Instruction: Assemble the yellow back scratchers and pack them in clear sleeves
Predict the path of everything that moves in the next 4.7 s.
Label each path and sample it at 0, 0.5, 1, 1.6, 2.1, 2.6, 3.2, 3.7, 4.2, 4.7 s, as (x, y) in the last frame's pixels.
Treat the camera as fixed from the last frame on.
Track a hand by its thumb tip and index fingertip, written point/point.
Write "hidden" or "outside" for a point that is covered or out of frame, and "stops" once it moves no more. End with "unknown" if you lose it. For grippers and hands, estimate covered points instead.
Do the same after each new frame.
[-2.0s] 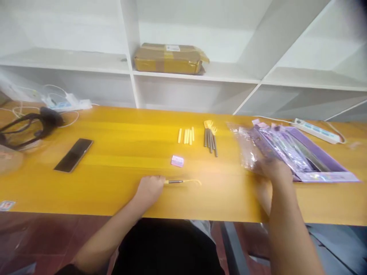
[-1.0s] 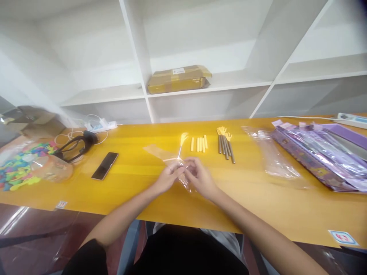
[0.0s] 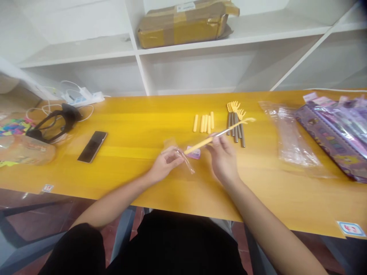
assembled yellow back scratcher: (217, 136) (194, 159) (189, 160) (188, 159) (174, 147) (167, 145) (161, 144) (162, 139) (168, 144) (170, 144)
clear plastic sleeve: (179, 156) (150, 141) (155, 144) (166, 147) (155, 141) (143, 139) (158, 143) (160, 140) (164, 141) (167, 141)
left hand: (184, 159)/(182, 162) (154, 133)/(155, 137) (160, 137)/(161, 141) (172, 147)/(170, 143) (167, 142)/(165, 141) (169, 144)/(170, 143) (182, 160)/(184, 158) (178, 155)/(178, 153) (184, 162)/(188, 160) (187, 168)/(187, 162)
right hand: (213, 137)/(210, 138) (195, 161)/(196, 174) (191, 163)/(192, 174) (192, 160)/(192, 170) (194, 154)/(190, 159) (194, 154)/(191, 156) (184, 162)/(185, 159) (187, 168)/(183, 163) (187, 161)/(189, 163) (184, 164)/(187, 165)

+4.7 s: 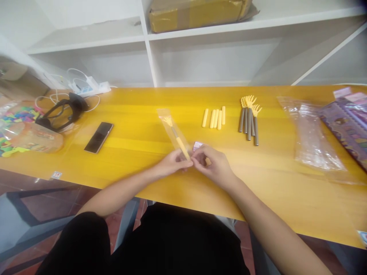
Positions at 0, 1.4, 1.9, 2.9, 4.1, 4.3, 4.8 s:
assembled yellow back scratcher: (177, 138) (179, 137) (184, 139) (184, 134) (181, 134) (182, 131) (188, 134)
clear plastic sleeve: (174, 134) (175, 132) (182, 135) (181, 128) (177, 125) (179, 121) (186, 126)
left hand: (195, 164)/(194, 158) (191, 158)/(189, 167) (192, 157)/(187, 163) (193, 159)/(189, 164) (194, 163)/(188, 166) (194, 164)/(186, 166) (191, 166)/(191, 170)
right hand: (192, 159)/(194, 161) (194, 153)/(199, 156) (193, 154)/(196, 159) (192, 156)/(195, 166) (194, 155)/(195, 166) (194, 155)/(196, 166) (194, 158)/(194, 170)

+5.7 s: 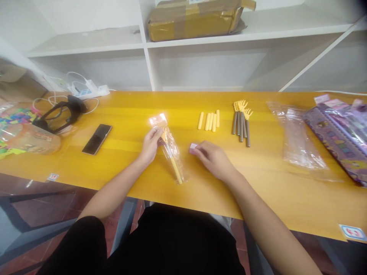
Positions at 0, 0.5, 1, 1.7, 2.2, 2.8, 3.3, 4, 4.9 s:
assembled yellow back scratcher: (172, 157) (176, 171) (178, 196) (179, 201) stops
clear plastic sleeve: (170, 151) (177, 166) (180, 189) (181, 197) (181, 199) (181, 200) stops
small purple label card: (194, 148) (198, 149) (191, 150) (187, 147) (181, 153) (180, 157) (179, 159) (180, 159) (183, 163)
left hand: (163, 129)/(163, 133) (169, 135)/(168, 139) (180, 145)/(179, 151) (182, 145)/(189, 154) (181, 149)/(189, 157) (180, 146)/(187, 156) (180, 146)/(186, 156) (179, 145)/(191, 146) (183, 148)/(191, 162)
right hand: (194, 151)/(195, 155) (201, 146)/(206, 149) (194, 155)/(196, 154) (192, 149)/(195, 149) (189, 152)/(187, 151) (188, 156)/(180, 154) (189, 159)/(181, 157) (188, 160)/(181, 156) (189, 164)/(189, 165)

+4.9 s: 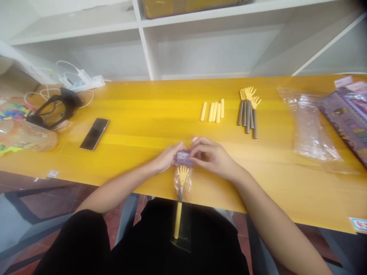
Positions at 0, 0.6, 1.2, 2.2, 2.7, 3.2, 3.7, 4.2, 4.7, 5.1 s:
assembled yellow back scratcher: (180, 200) (181, 199) (182, 203) outside outside outside stops
clear plastic sleeve: (182, 199) (182, 198) (184, 201) outside outside outside stops
small purple label card: (184, 158) (188, 155) (190, 159) outside outside outside stops
yellow handle grip: (204, 111) (204, 111) (204, 111) (204, 111) (204, 111) (204, 111) (202, 109) (198, 98) (181, 137) (183, 142)
telescopic metal rod with yellow claw: (255, 119) (255, 119) (255, 119) (255, 119) (255, 119) (255, 119) (263, 118) (303, 106) (252, 128) (228, 136)
left hand: (184, 142)/(193, 156) (193, 158)/(195, 150) (191, 165)/(200, 148) (192, 158)/(197, 157) (194, 162)/(195, 166) (190, 157)/(189, 160) (200, 109)/(194, 108) (194, 102)/(193, 107) (179, 138)/(181, 137) (180, 145)/(186, 140)
right hand: (191, 158)/(190, 159) (190, 159)/(195, 154) (200, 165)/(200, 165) outside outside (263, 110)/(266, 115) (250, 118)/(253, 122) (284, 100)/(275, 112) (231, 117)/(228, 127) (221, 128)/(212, 137)

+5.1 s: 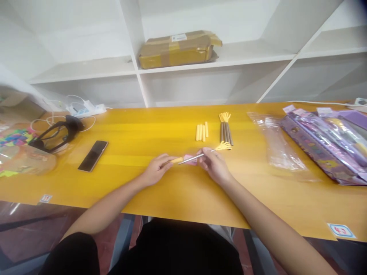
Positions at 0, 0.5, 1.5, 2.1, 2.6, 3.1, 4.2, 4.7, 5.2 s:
yellow handle grip: (175, 160) (173, 161) (172, 162) (172, 161) (170, 161) (171, 163) (168, 163) (168, 163) (172, 167)
telescopic metal rod with yellow claw: (204, 154) (201, 152) (203, 152) (205, 151) (199, 150) (200, 153) (195, 157) (192, 159) (189, 162)
left hand: (173, 163)/(178, 159) (171, 163)/(177, 159) (170, 166)/(180, 159) (170, 164)/(178, 158) (172, 164)/(178, 156) (170, 166)/(179, 160) (167, 167)/(176, 160) (168, 168)/(176, 161) (173, 172)/(180, 166)
right hand: (204, 147)/(200, 155) (206, 147)/(202, 153) (204, 151)/(196, 157) (228, 134)/(225, 141) (222, 137)/(221, 142) (220, 142)/(221, 145) (216, 150)/(216, 154) unknown

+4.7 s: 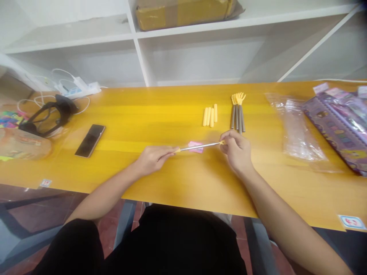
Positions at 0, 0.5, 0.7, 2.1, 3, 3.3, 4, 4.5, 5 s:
yellow handle grip: (172, 151) (176, 156) (177, 157) (174, 153) (120, 146) (134, 155) (173, 153) stops
telescopic metal rod with yellow claw: (204, 148) (202, 151) (201, 153) (195, 151) hidden hidden (195, 157) (191, 156) (193, 155)
left hand: (171, 155)/(180, 148) (176, 160)/(184, 153) (178, 161)/(185, 154) (175, 154)/(178, 151) (123, 147)/(126, 146) (134, 153)/(133, 156) (166, 154)/(169, 157) (165, 152)/(166, 156) (169, 153)/(171, 156)

